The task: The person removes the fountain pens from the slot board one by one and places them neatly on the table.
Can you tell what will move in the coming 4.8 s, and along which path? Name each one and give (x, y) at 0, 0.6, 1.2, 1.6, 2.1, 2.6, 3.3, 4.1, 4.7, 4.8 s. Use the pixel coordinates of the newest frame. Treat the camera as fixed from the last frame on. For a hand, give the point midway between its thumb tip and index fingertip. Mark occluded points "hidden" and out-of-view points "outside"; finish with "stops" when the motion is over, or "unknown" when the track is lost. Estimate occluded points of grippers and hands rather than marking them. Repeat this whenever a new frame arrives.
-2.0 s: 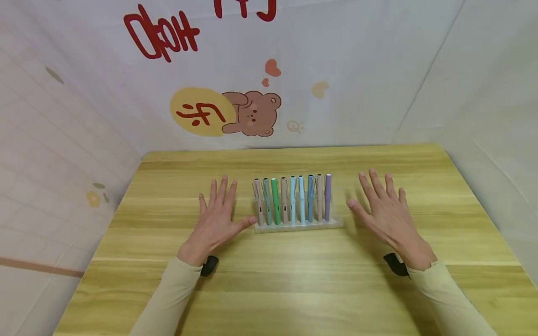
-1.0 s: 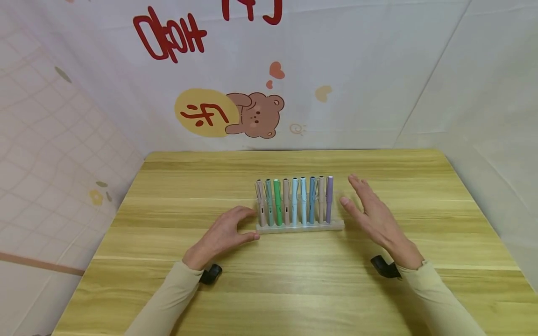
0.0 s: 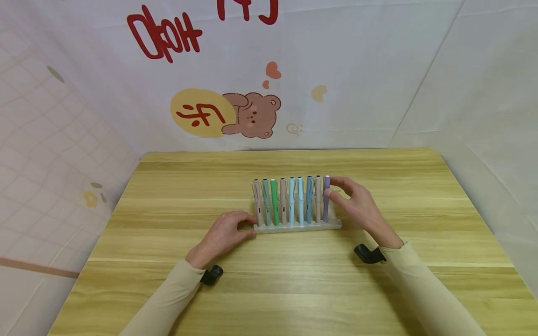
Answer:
purple fountain pen: (326, 199) (327, 198) (332, 191) (342, 187) (360, 190) (373, 187) (359, 204) stops
right hand: (329, 186) (328, 186) (336, 178) (349, 175) (368, 176) (374, 174) (356, 189) (351, 195) stops

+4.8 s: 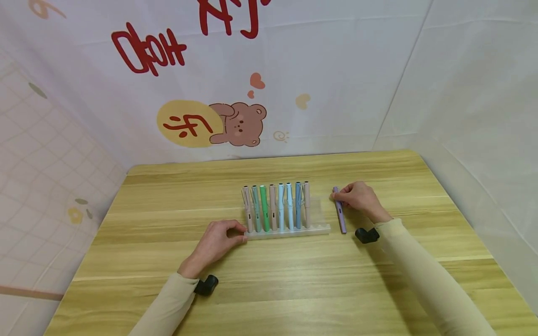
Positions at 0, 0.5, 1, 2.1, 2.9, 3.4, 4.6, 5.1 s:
beige fountain pen: (307, 204) (307, 204) (307, 204) (307, 204) (309, 202) (312, 199) (339, 195) (352, 195)
right hand: (338, 200) (340, 199) (347, 193) (311, 213) (309, 210) (312, 205) (339, 201) (352, 200)

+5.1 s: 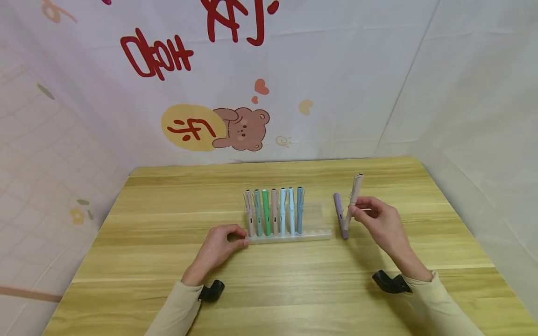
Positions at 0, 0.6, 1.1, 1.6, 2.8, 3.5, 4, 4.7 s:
beige fountain pen: (353, 202) (360, 203) (360, 205) (357, 208) (349, 212) (348, 214) (348, 214) (341, 211)
right hand: (353, 207) (361, 206) (362, 207) (359, 210) (352, 215) (351, 219) (352, 218) (353, 211)

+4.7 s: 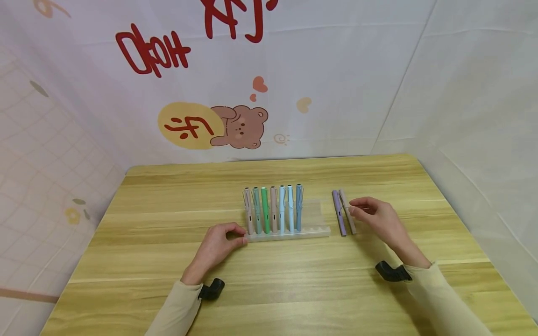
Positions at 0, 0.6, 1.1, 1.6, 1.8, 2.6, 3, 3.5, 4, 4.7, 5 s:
steel-blue fountain pen: (299, 208) (299, 208) (299, 208) (299, 208) (299, 208) (300, 207) (300, 207) (301, 206) (303, 205) (313, 200) (318, 198)
right hand: (352, 208) (335, 213) (320, 219) (309, 218) (306, 218) (300, 218) (300, 219) (301, 217) (303, 215) (312, 209) (318, 207)

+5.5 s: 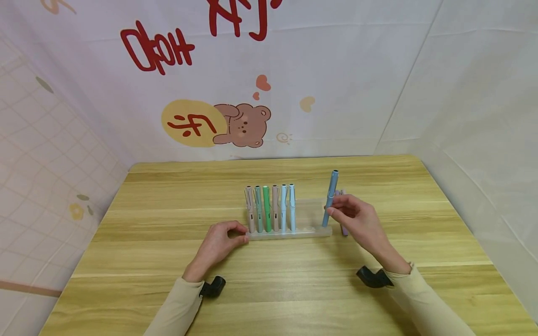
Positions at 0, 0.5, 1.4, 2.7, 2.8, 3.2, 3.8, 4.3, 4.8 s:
steel-blue fountain pen: (330, 198) (343, 196) (362, 197) (368, 204) (368, 205) (365, 210) (360, 212) stops
right hand: (331, 208) (343, 206) (363, 205) (370, 208) (369, 208) (366, 213) (361, 215) stops

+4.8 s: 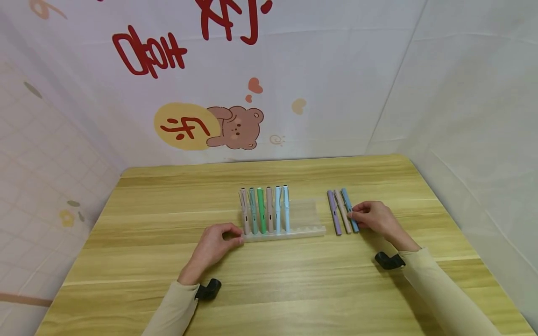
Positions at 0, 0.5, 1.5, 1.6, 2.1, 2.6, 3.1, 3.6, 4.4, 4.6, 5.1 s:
steel-blue fountain pen: (350, 210) (351, 210) (336, 209) stops
pale blue fountain pen: (287, 209) (287, 209) (287, 209) (287, 209) (287, 209) (287, 209) (287, 209) (285, 209) (287, 208) (289, 207) (298, 205)
right hand: (352, 216) (352, 216) (356, 211) (357, 209) (336, 206) (306, 217) (291, 218) (286, 218) (287, 217) (289, 216) (299, 213)

